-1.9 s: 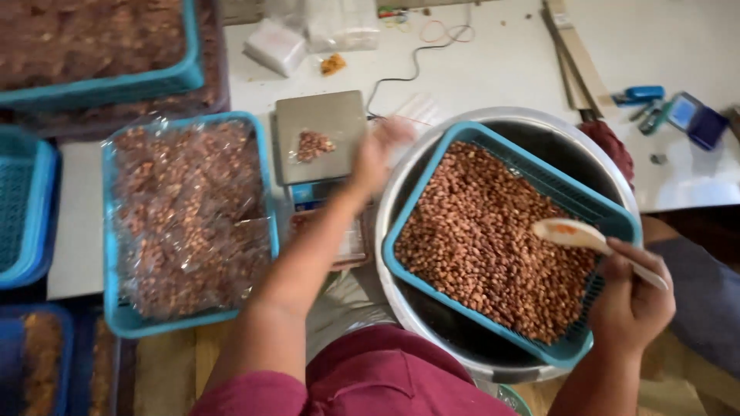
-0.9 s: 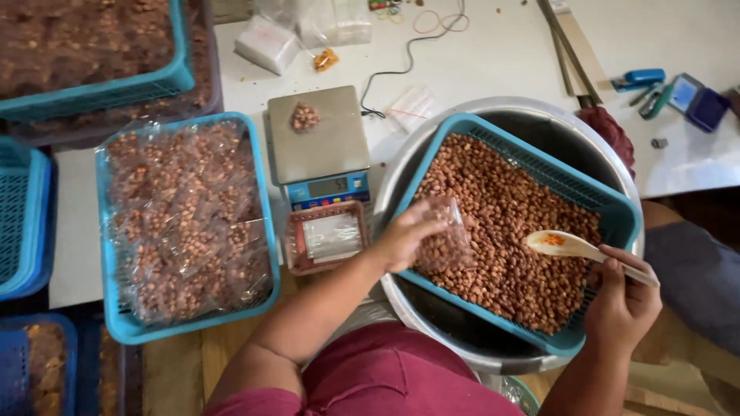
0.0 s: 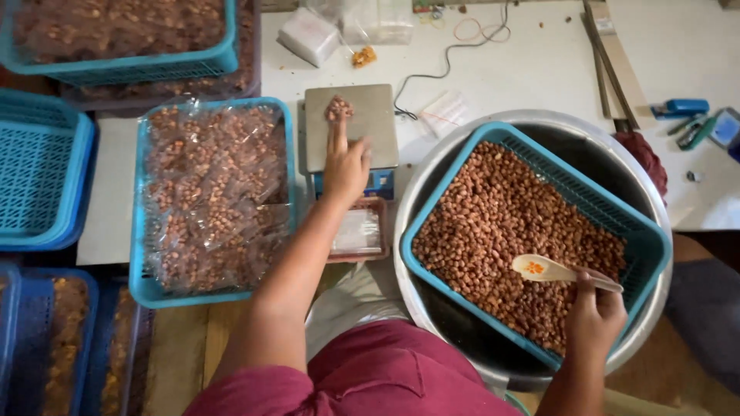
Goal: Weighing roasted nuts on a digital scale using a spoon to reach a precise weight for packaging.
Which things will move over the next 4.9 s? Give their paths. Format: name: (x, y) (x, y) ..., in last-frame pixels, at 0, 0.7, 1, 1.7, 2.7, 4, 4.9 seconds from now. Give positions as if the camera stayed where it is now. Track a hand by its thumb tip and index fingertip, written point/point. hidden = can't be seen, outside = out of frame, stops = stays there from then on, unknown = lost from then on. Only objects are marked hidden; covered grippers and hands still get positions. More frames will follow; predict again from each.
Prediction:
cream plastic spoon: (560, 273) (566, 258) (569, 252) (527, 191) (593, 228) (581, 270) (596, 286)
small clear bag of nuts: (350, 150) (338, 135) (338, 135) (338, 135) (338, 135) (363, 170) (481, 257)
small clear bag of nuts: (339, 111) (196, 210) (203, 217) hidden hidden hidden hidden
small clear bag of nuts: hidden hidden hidden (347, 225) (494, 249) (346, 111) (346, 111)
left hand: (369, 147)/(374, 136) (206, 206)/(206, 198) (240, 215)/(204, 195) (356, 244)/(354, 225) (508, 268)/(507, 253) (371, 162)/(369, 159) (487, 239)/(492, 242)
right hand: (588, 275)/(579, 270) (590, 254)/(588, 254) (595, 252)/(592, 247) (534, 199)/(528, 187) (622, 227)/(608, 223) (608, 276)/(600, 270) (625, 294)/(616, 289)

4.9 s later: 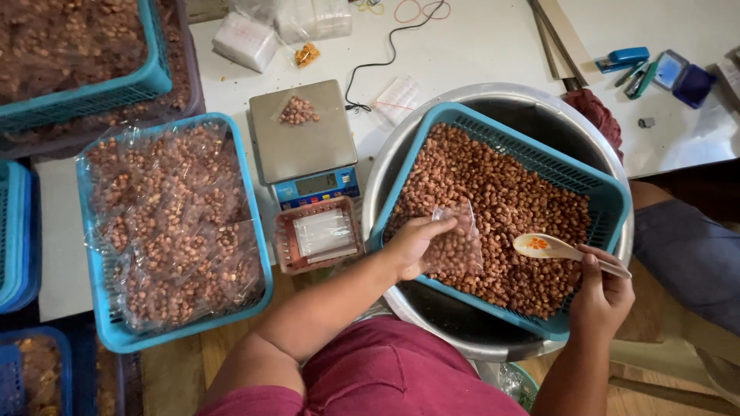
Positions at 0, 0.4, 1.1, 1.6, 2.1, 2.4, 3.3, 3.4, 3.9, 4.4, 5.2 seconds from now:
cream plastic spoon: (564, 251) (557, 249) (553, 251) (553, 245) (553, 240) (588, 227) (555, 236) (549, 234) (556, 221) (546, 225) (571, 235)
small clear bag of nuts: (453, 240) (458, 247) (306, 125) (290, 140) (290, 140) (290, 140) (290, 140) (290, 140) (290, 140) (290, 140) (292, 167)
small clear bag of nuts: (298, 111) (298, 111) (298, 111) (95, 251) (132, 258) hidden hidden hidden hidden hidden hidden
small clear bag of nuts: hidden hidden hidden hidden hidden hidden (300, 191) (337, 201) (452, 239) (467, 231) (305, 140)
left hand: (455, 223)/(460, 225) (451, 221)/(461, 230) (327, 132)/(300, 99) (90, 244)/(88, 238) (150, 254)/(94, 252) (290, 244)/(288, 228) (329, 203)/(325, 177) (343, 199)/(353, 183) (463, 251)/(465, 233) (480, 254)/(485, 219) (296, 157)/(298, 142)

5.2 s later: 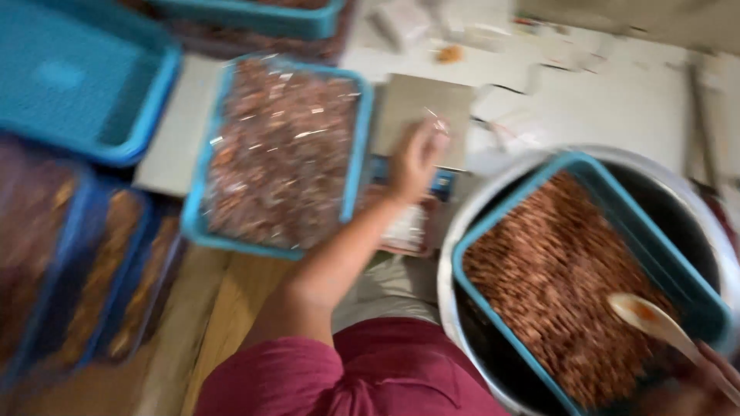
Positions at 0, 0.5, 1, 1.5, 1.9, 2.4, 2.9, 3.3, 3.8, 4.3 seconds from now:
cream plastic spoon: (668, 330) (597, 281) (643, 390) (630, 333) (622, 323) (591, 307) (652, 291) (663, 290) (680, 293) (673, 352)
small clear bag of nuts: (425, 144) (265, 198) hidden hidden hidden hidden hidden hidden hidden hidden
small clear bag of nuts: (436, 127) (420, 137) stops
small clear bag of nuts: hidden hidden hidden hidden (399, 211) (479, 221) (541, 278) (565, 281) (569, 275) (436, 121)
left hand: (438, 138)/(444, 125) (287, 201)/(281, 181) (403, 236)/(408, 218) (403, 238)/(406, 218) (404, 213)/(403, 212) (479, 218)/(484, 224) (547, 297)/(550, 279) (548, 294)/(564, 278) (572, 293)/(584, 277) (441, 117)/(440, 101)
right hand: (717, 370)/(710, 353) (642, 302)/(634, 281) (681, 400)/(680, 387) (635, 331)/(631, 333) (656, 332)/(643, 325) (607, 308)/(594, 307) (695, 305)/(678, 293) (706, 304)/(685, 289) (732, 305)/(711, 296) (720, 367)/(699, 361)

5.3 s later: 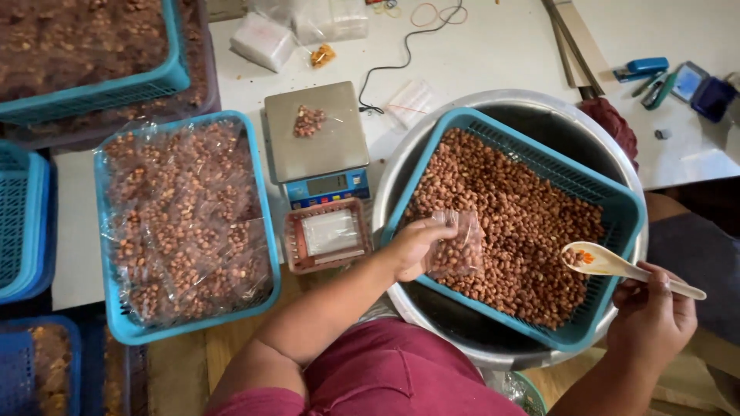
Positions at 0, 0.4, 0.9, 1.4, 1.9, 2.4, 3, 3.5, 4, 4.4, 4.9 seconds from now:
cream plastic spoon: (622, 268) (622, 272) (622, 275) (617, 274) (585, 266) (575, 251) (561, 247) (563, 243) (566, 241) (585, 254) (556, 243)
small clear bag of nuts: (456, 244) (460, 243) (466, 264) (467, 271) (315, 146) (310, 141) stops
small clear bag of nuts: (309, 120) (309, 120) (309, 120) (309, 120) (309, 120) (412, 183) (483, 263) (480, 261) (477, 258) (342, 173) (354, 151)
left hand: (456, 231)/(458, 232) (464, 229)/(468, 229) (475, 235)/(490, 242) (472, 242)/(485, 257) (348, 144)/(317, 107) (393, 173)/(413, 174) (480, 292)/(496, 251) (479, 286)/(493, 246) (483, 276)/(492, 247) (360, 161)/(363, 155) (357, 143)/(358, 133)
right hand: (659, 272)/(644, 270) (658, 277)/(642, 272) (659, 280)/(640, 274) (653, 278)/(635, 273) (619, 265)/(606, 263) (608, 255)/(596, 250) (595, 244)/(579, 239) (600, 239)/(583, 238) (604, 238)/(589, 236) (619, 252)/(605, 250) (593, 251)/(584, 245)

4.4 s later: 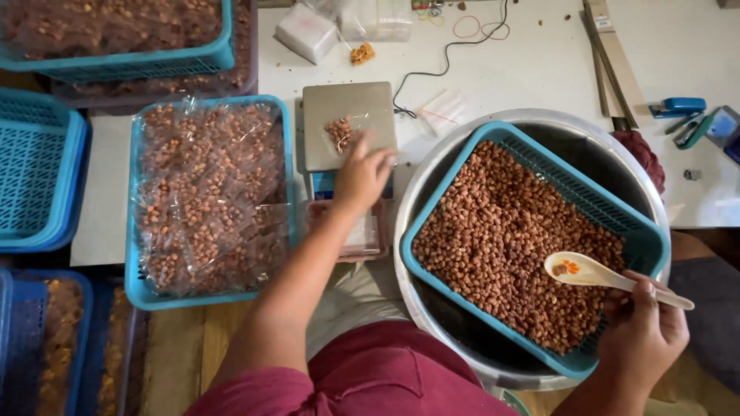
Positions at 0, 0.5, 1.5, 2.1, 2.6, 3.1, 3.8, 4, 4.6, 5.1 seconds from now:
cream plastic spoon: (608, 278) (579, 264) (596, 269) hidden hidden hidden (554, 267) (561, 267) (585, 244) (609, 244)
small clear bag of nuts: (341, 133) (341, 133) (341, 133) (348, 173) (157, 262) hidden hidden hidden hidden hidden
small clear bag of nuts: (372, 168) (391, 147) (465, 243) (356, 168) (166, 263) hidden hidden hidden hidden hidden
small clear bag of nuts: hidden hidden hidden hidden hidden hidden (348, 216) (362, 188) (496, 255) (517, 231)
left hand: (393, 158)/(395, 153) (395, 140)/(397, 130) (464, 229)/(482, 241) (360, 160)/(364, 157) (193, 248)/(165, 236) (318, 224)/(306, 199) (351, 213)/(353, 205) (348, 184)/(363, 174) (499, 269)/(497, 254) (514, 253)/(524, 228)
right hand: (645, 281)/(630, 277) (617, 277)/(607, 270) (621, 289)/(619, 280) unknown

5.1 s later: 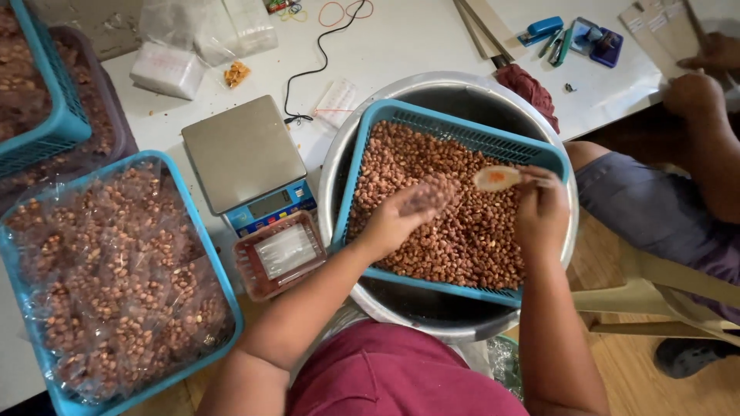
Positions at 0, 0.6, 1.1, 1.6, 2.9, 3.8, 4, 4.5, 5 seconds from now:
cream plastic spoon: (511, 178) (483, 210) (458, 210) (459, 203) (466, 214) (474, 210) (489, 198) (461, 216) (483, 207)
small clear bag of nuts: (430, 196) (265, 154) (242, 172) (242, 172) (255, 185) (419, 232) (409, 236) (245, 176) (234, 168)
small clear bag of nuts: hidden hidden (277, 250) (285, 233) (235, 149) (235, 149) (235, 149) (235, 149) (322, 182)
left hand: (437, 217)/(437, 191) (276, 141)/(279, 139) (287, 263)/(296, 249) (306, 225)/(306, 222) (281, 175)/(250, 159) (423, 260)/(420, 208) (416, 255)/(420, 207) (272, 170)/(255, 154) (321, 181)/(320, 171)
right hand: (529, 183)/(517, 182) (503, 200)/(499, 207) (469, 199)/(467, 210) (482, 191)/(470, 193) (488, 205)/(480, 209) (496, 215)/(480, 213) (518, 202)/(508, 196) (481, 209)/(474, 218) (507, 201)/(496, 200)

